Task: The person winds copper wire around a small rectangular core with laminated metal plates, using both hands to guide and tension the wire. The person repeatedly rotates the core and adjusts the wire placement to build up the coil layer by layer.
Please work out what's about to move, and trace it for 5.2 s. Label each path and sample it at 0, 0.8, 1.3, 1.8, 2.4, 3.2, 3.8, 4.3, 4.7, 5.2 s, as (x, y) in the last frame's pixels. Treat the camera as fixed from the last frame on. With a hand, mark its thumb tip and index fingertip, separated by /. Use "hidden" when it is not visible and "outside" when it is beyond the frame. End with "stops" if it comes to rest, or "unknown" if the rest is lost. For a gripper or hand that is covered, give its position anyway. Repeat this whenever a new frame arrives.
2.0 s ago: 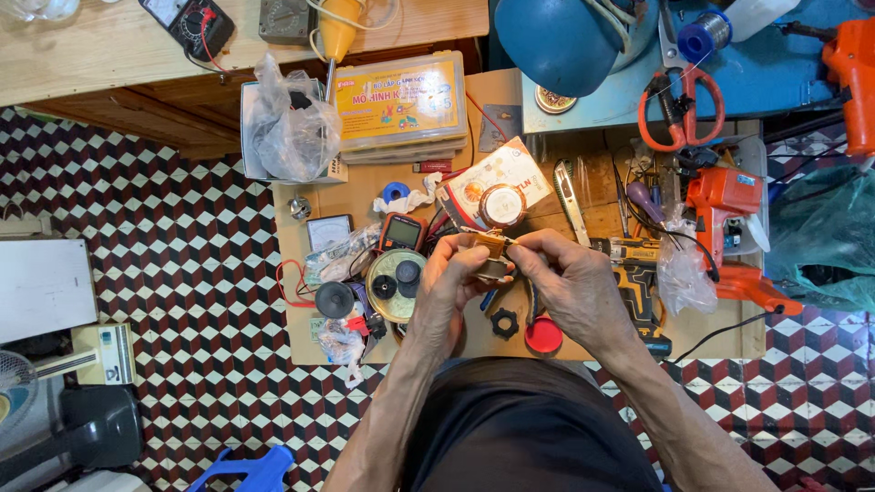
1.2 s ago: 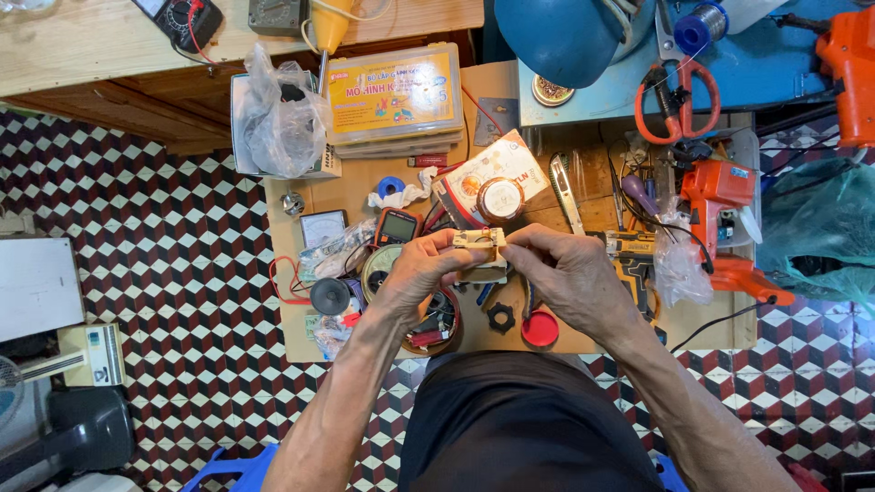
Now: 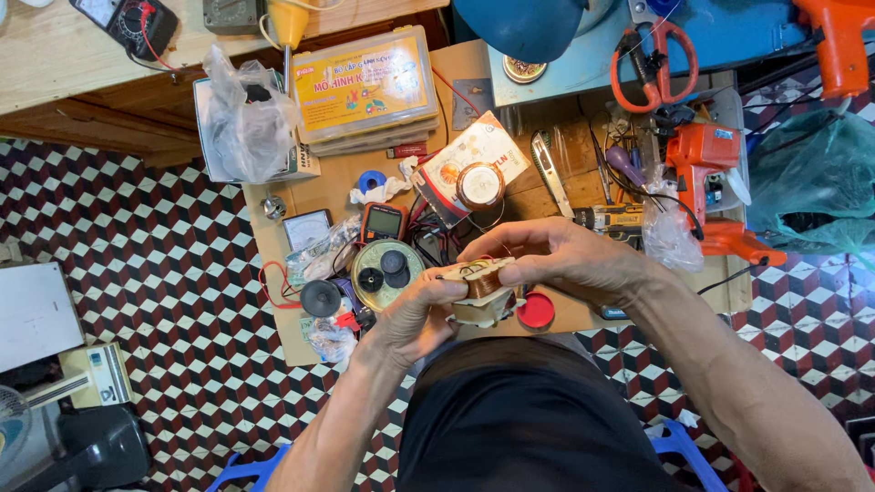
small transformer bobbin with copper wire coil: (481, 290) (514, 331) (520, 344) (525, 366) (507, 274) (507, 245) (518, 233) (483, 247) stops
left hand: (460, 287)/(491, 272) (498, 329)/(517, 320) (509, 343)/(524, 330) (509, 374)/(532, 347) (511, 301)/(508, 264) (522, 264)/(497, 234) (536, 247)/(505, 230) (495, 266)/(479, 240) (478, 248)/(487, 238) (468, 243)/(485, 230)
right hand: (504, 277)/(468, 258) (532, 330)/(506, 298) (531, 355)/(494, 314) (550, 369)/(492, 327) (540, 299)/(523, 265) (533, 286)/(520, 232) (566, 238)/(553, 209) (530, 257)/(510, 228) (522, 243)/(518, 236) (518, 232)/(517, 238)

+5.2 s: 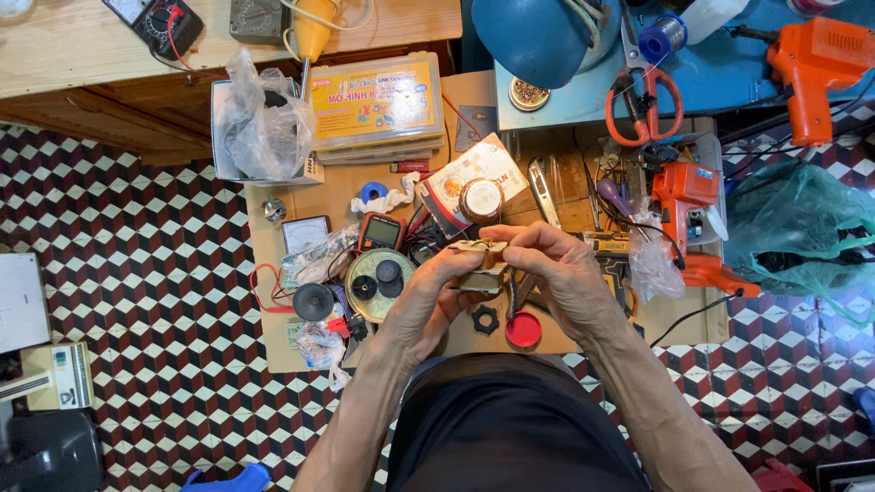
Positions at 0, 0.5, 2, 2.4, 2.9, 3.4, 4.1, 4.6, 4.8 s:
small transformer bobbin with copper wire coil: (480, 265) (476, 242) (469, 237) (482, 241) (495, 263) (486, 282) (501, 282) (501, 249) (478, 232)
left hand: (466, 258)/(482, 248) (489, 270)/(463, 227) (432, 222)/(468, 216) (444, 229)/(489, 235) (466, 254)/(491, 254) (472, 274)/(483, 271) (479, 281)/(494, 267) (463, 248)/(481, 234) (497, 256)/(460, 219)
right hand: (514, 251)/(513, 257) (508, 238)/(505, 235) (512, 232)/(505, 230) (519, 232)/(513, 232) (530, 243)/(523, 244) (520, 262)/(515, 260) (534, 260)/(522, 257) (534, 242)/(526, 237) (512, 230)/(508, 221)

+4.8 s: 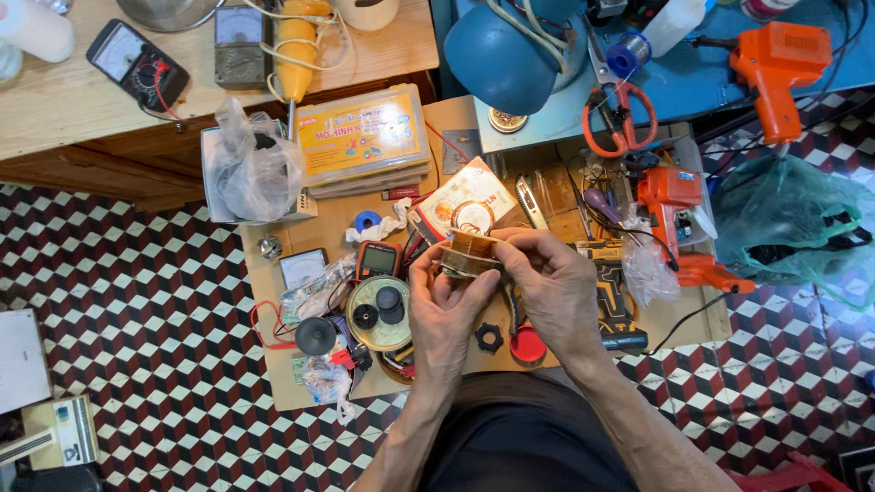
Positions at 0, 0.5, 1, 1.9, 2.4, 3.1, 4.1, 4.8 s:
small transformer bobbin with copper wire coil: (469, 254) (438, 235) (438, 233) (473, 255) (500, 319) (476, 273) (460, 259) (453, 252)
left hand: (489, 277)/(450, 243) (441, 249)/(425, 223) (439, 246)/(421, 222) (445, 265)/(476, 244) (509, 362)/(497, 289) (472, 310)/(463, 261) (466, 294)/(442, 247) (472, 276)/(428, 239)
right hand: (501, 249)/(497, 240) (513, 242)/(510, 240) (526, 237)/(521, 240) (493, 222)/(484, 224) (505, 227)/(506, 227) (506, 250)/(509, 242) (520, 263)/(522, 260) (508, 275)/(512, 271)

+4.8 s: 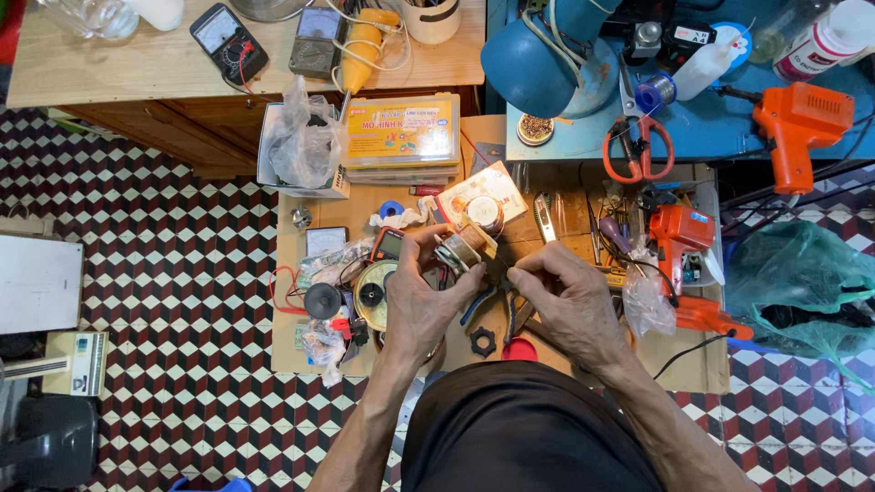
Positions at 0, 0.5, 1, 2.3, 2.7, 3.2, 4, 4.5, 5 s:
small transformer bobbin with copper wire coil: (466, 246) (464, 239) (461, 242) (470, 263) (466, 289) (469, 286) (457, 249) (458, 246) (466, 247)
left hand: (480, 271)/(446, 231) (468, 253)/(447, 224) (461, 256)/(442, 226) (465, 288)/(458, 246) (466, 319)/(450, 265) (470, 316)/(454, 263) (468, 273)/(432, 230) (471, 271)/(436, 230) (473, 273)/(443, 229)
right hand: (513, 278)/(518, 276) (507, 279)/(506, 281) (505, 275)/(501, 280) (495, 257)/(486, 259) (473, 234)/(477, 234) (477, 234)/(485, 231) (504, 285)/(508, 283) (503, 283)/(507, 280) (499, 250)/(489, 250)

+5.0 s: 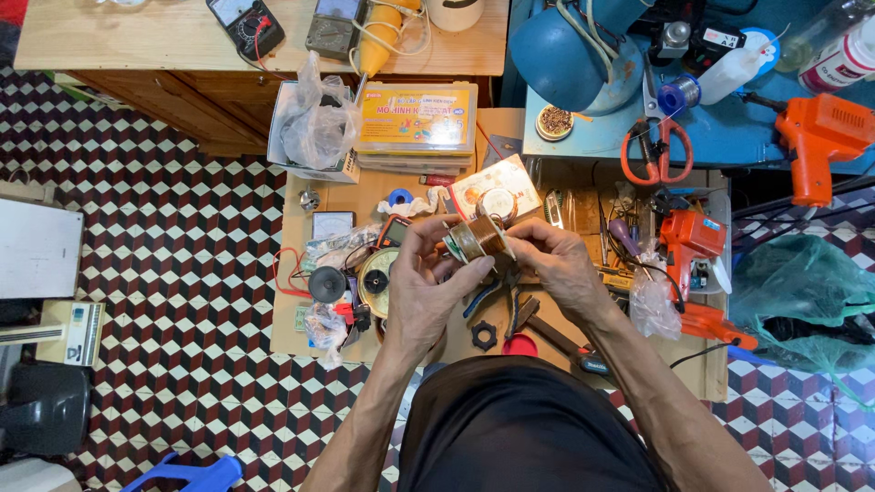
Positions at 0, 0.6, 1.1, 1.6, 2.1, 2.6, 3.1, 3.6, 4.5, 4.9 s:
small transformer bobbin with copper wire coil: (479, 239) (502, 288) (500, 279) (498, 268) (488, 251) (489, 251) (499, 263) (508, 306) (505, 293) (502, 289)
left hand: (485, 265)/(457, 219) (502, 315)/(487, 258) (495, 309)/(482, 261) (491, 300)/(478, 251) (495, 278)/(469, 231) (497, 275)/(470, 229) (501, 300)/(480, 244) (503, 338)/(493, 279) (497, 320)/(488, 270) (495, 317)/(489, 270)
right hand: (510, 244)/(500, 244) (508, 214)/(510, 215) (522, 261)/(528, 262) (534, 288)/(539, 286) (533, 294)/(538, 292) (534, 297)/(536, 295) (521, 263)/(514, 264) (520, 236)/(524, 235) (536, 268)/(540, 262) (535, 278)/(542, 273)

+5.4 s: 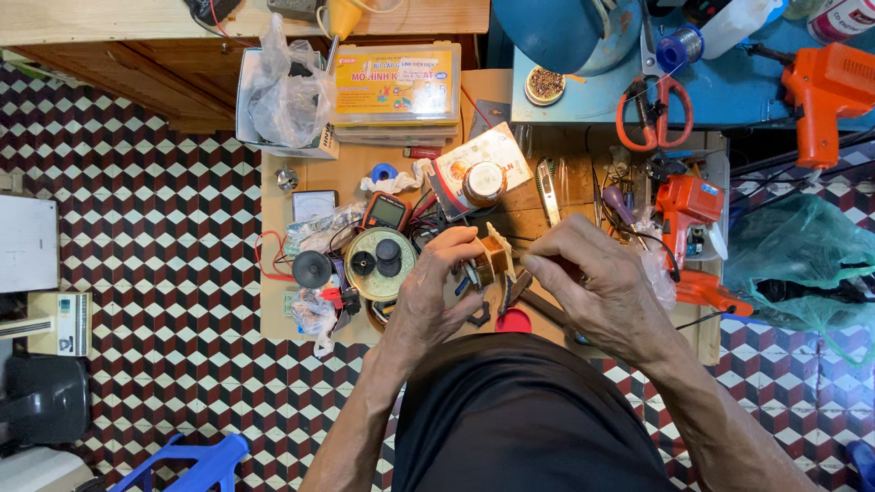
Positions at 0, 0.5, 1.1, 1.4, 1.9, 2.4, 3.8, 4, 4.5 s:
small transformer bobbin with copper wire coil: (489, 257) (474, 244) (479, 243) (480, 241) (473, 236) (474, 232) (480, 234) stops
left hand: (480, 291)/(474, 246) (478, 276)/(456, 241) (475, 276)/(461, 235) (477, 275)/(461, 236) (483, 268)/(451, 219) (484, 261)/(452, 217) (452, 226)/(470, 222) (455, 225)/(467, 220) (455, 225)/(462, 218)
right hand: (529, 266)/(537, 265) (531, 298)/(531, 291) (530, 292)/(535, 280) (530, 289)/(533, 280) (530, 293)/(533, 284) (526, 285)/(527, 282) (511, 249)/(513, 249) (510, 252)/(512, 250) (517, 249)/(518, 250)

